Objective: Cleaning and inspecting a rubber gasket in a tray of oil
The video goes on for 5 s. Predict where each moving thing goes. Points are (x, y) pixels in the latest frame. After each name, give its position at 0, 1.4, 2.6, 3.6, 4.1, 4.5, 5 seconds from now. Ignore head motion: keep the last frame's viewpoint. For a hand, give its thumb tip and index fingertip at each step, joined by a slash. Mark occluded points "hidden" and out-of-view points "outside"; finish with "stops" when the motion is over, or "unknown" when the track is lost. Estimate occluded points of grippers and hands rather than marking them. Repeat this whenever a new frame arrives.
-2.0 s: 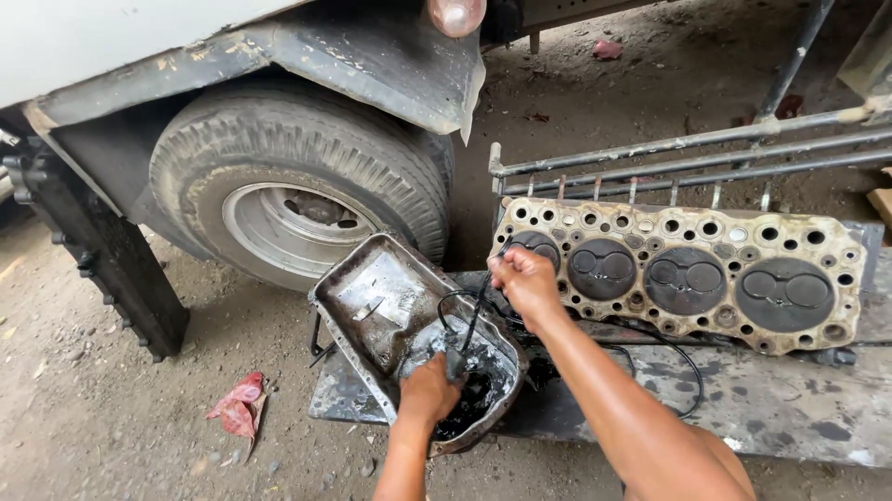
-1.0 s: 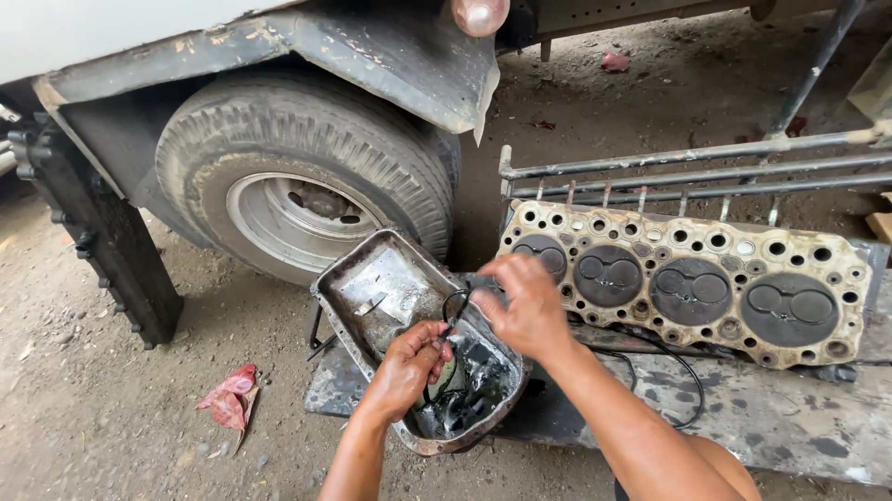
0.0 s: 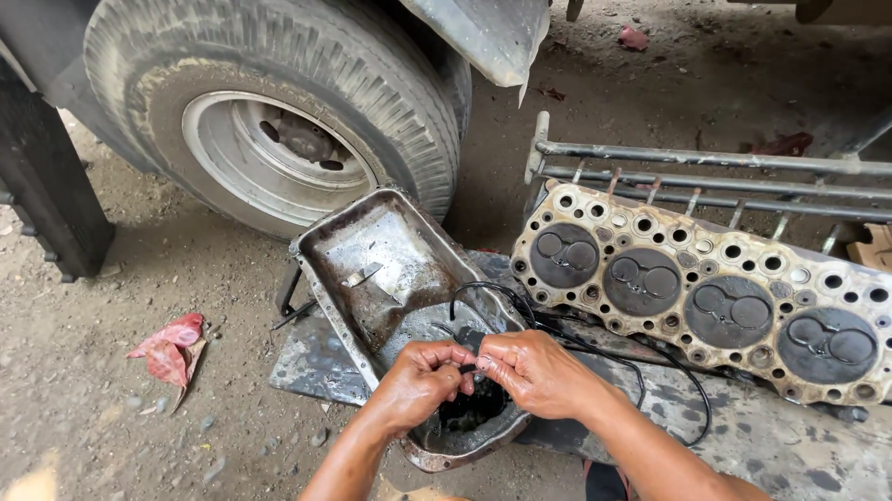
left hand: (456, 375)/(477, 370) (454, 385)/(472, 383) (462, 395)/(468, 394) (466, 394)/(470, 393) (465, 390)/(471, 389) (463, 388)/(470, 373) (463, 392)/(453, 395)
right hand: (485, 367)/(500, 374) (480, 386)/(491, 384) (488, 397)/(498, 393) (485, 392)/(503, 393) (490, 391)/(504, 389) (487, 380)/(488, 391) (489, 389)/(507, 390)

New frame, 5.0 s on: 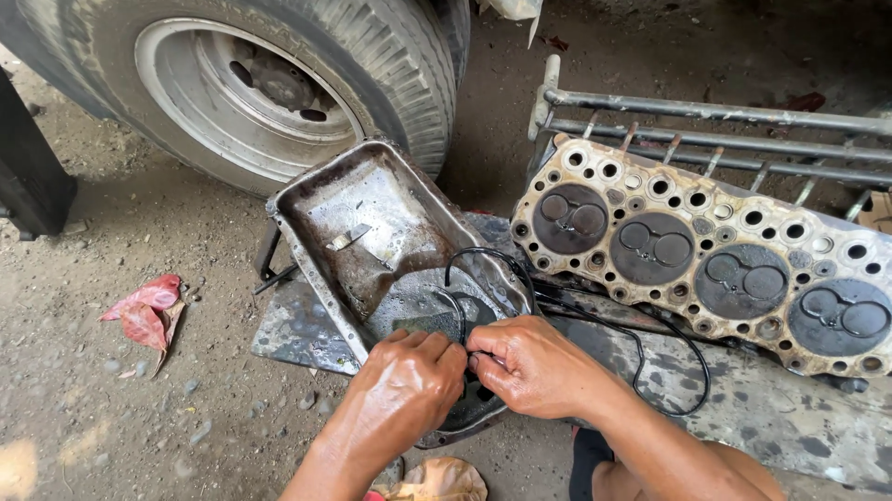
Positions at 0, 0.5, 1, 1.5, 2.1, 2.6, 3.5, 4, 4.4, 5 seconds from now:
black rubber gasket: (502, 257) (504, 258) (497, 259) (496, 261) (497, 258) (497, 257) (510, 275) (510, 275) (514, 272) (505, 276)
left hand: (452, 371)/(442, 374) (461, 382)/(447, 386) (432, 360)/(429, 373) (291, 285)/(288, 294) (443, 365)/(447, 370) (450, 377)/(454, 365) (445, 374)/(462, 372) (446, 378)/(461, 378) (436, 385)/(453, 377) (439, 377)/(442, 368)
right hand: (481, 367)/(499, 369) (483, 378)/(510, 378) (480, 375)/(475, 370) (466, 364)/(468, 360) (469, 364)/(472, 366) (472, 366)/(475, 367) (493, 352)/(477, 368) (490, 367)/(485, 380) (484, 376)/(469, 368) (473, 371)/(474, 383)

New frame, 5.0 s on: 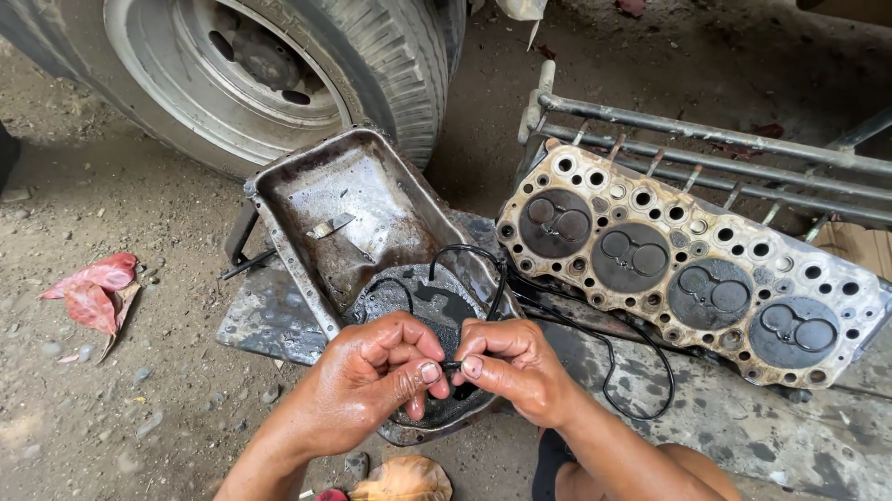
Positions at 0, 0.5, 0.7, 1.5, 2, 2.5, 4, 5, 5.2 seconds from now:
black rubber gasket: (502, 276) (497, 278) (501, 275) (516, 275) (518, 276) (514, 273) (465, 315) (449, 280) (456, 282)
small metal scraper blade: (330, 225) (330, 225) (330, 225) (330, 225) (330, 225) (330, 225) (355, 206) (416, 284) (428, 281)
left hand: (431, 372)/(435, 363) (426, 365)/(430, 357) (421, 370)/(431, 364) (428, 380)/(438, 372) (426, 369)/(440, 362) (394, 325)/(414, 296) (349, 227)/(350, 212) (394, 297)/(403, 273) (406, 299)/(415, 277)
right hand: (466, 368)/(465, 380) (475, 361)/(459, 372) (457, 375)/(447, 375) (462, 366)/(472, 372) (461, 364)/(476, 371) (455, 348)/(448, 346) (464, 337)/(429, 298) (439, 317)/(413, 286) (436, 317)/(415, 285)

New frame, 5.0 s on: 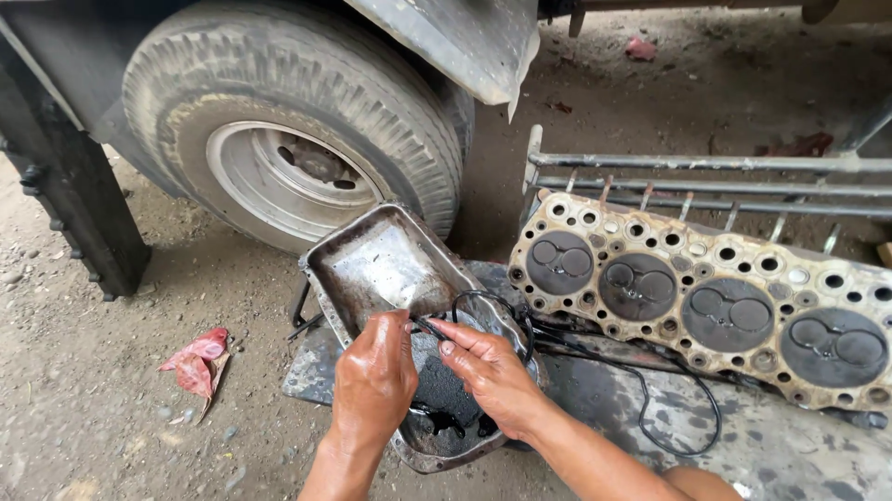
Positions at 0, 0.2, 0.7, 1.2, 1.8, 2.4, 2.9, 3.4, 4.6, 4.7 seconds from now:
small metal scraper blade: (413, 324) (424, 321) (438, 320) (420, 312) (434, 325) hidden hidden hidden hidden hidden
left hand: (401, 336)/(405, 316) (412, 338)/(417, 319) (431, 331)/(429, 320) (414, 321)/(412, 323) (419, 326)/(421, 326) (424, 322)/(429, 324) (451, 354)/(458, 337) (418, 327)/(424, 320) (427, 350)/(441, 326) (443, 349)/(439, 342)
right hand: (444, 353)/(425, 328) (442, 353)/(425, 327) (447, 349)/(436, 332) (445, 350)/(430, 330) (446, 350)/(433, 332) (453, 352)/(441, 332) (456, 350)/(445, 330) (458, 353)/(446, 331) (462, 357)/(441, 337) (466, 368)/(443, 328)

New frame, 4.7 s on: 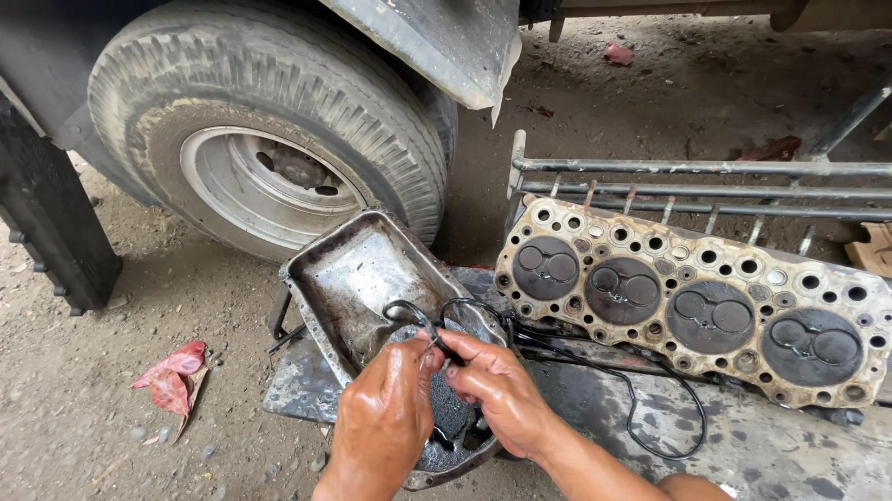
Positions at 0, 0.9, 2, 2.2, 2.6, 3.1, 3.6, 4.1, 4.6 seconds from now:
black rubber gasket: (440, 342) (446, 339) (443, 339) (443, 343) (449, 343) (450, 350) (450, 355) (454, 357) (443, 363)
small metal scraper blade: hidden hidden hidden (427, 337) (418, 338) (411, 331) (403, 324) (394, 329) (394, 334)
left hand: (430, 360)/(426, 353) (429, 369)/(433, 346) (418, 347)/(424, 342) (416, 345)/(418, 342) (413, 355)/(415, 351) (433, 362)/(440, 360) (398, 341)/(400, 337) (389, 342)/(390, 348) (397, 349)/(401, 355)
right hand: (454, 378)/(429, 336) (457, 374)/(422, 336) (443, 374)/(430, 344) (446, 375)/(430, 342) (461, 391)/(426, 338) (474, 402)/(433, 339) (474, 404)/(435, 348) (480, 397)/(439, 351) (464, 374)/(441, 369)

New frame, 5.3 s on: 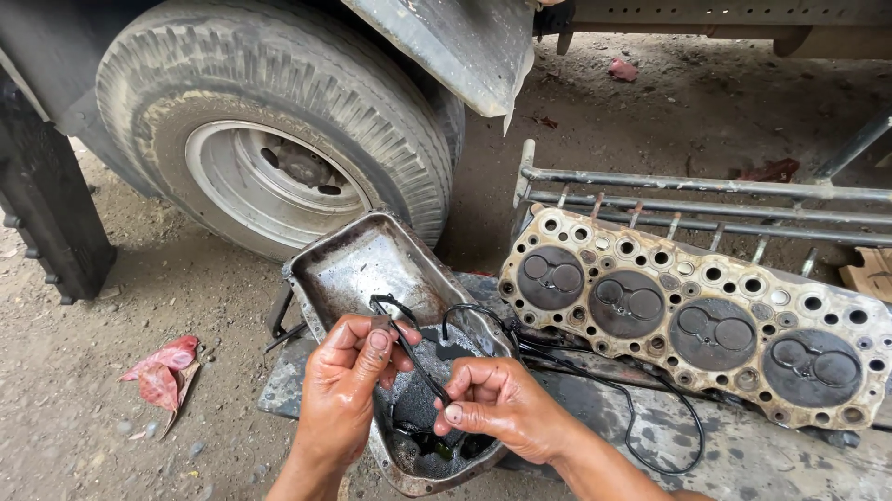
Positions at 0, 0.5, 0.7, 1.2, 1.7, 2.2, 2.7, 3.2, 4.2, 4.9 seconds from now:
black rubber gasket: (435, 384) (449, 368) (449, 370) (448, 361) (446, 357) (447, 358) (446, 349) (452, 351) (455, 354) (454, 358)
small metal scraper blade: (381, 324) (382, 328) (385, 329) (434, 340) (429, 344) (425, 338) hidden hidden (443, 347) (434, 343)
left hand: (385, 338)/(393, 339) (387, 343)/(393, 343) (391, 344)/(396, 344) (420, 366)/(420, 346) (414, 368)/(420, 352) (406, 352)/(411, 343) (446, 380)/(451, 359) (438, 360)/(442, 362) (428, 366)/(432, 359) (422, 366)/(423, 352)
right hand: (447, 417)/(461, 406) (476, 352)/(436, 382) (464, 381)/(452, 370) (459, 368)/(449, 362) (462, 369)/(442, 350) (462, 367)/(438, 347) (468, 369)/(441, 350) (472, 366)/(442, 348) (461, 390)/(437, 347) (464, 381)/(443, 360)

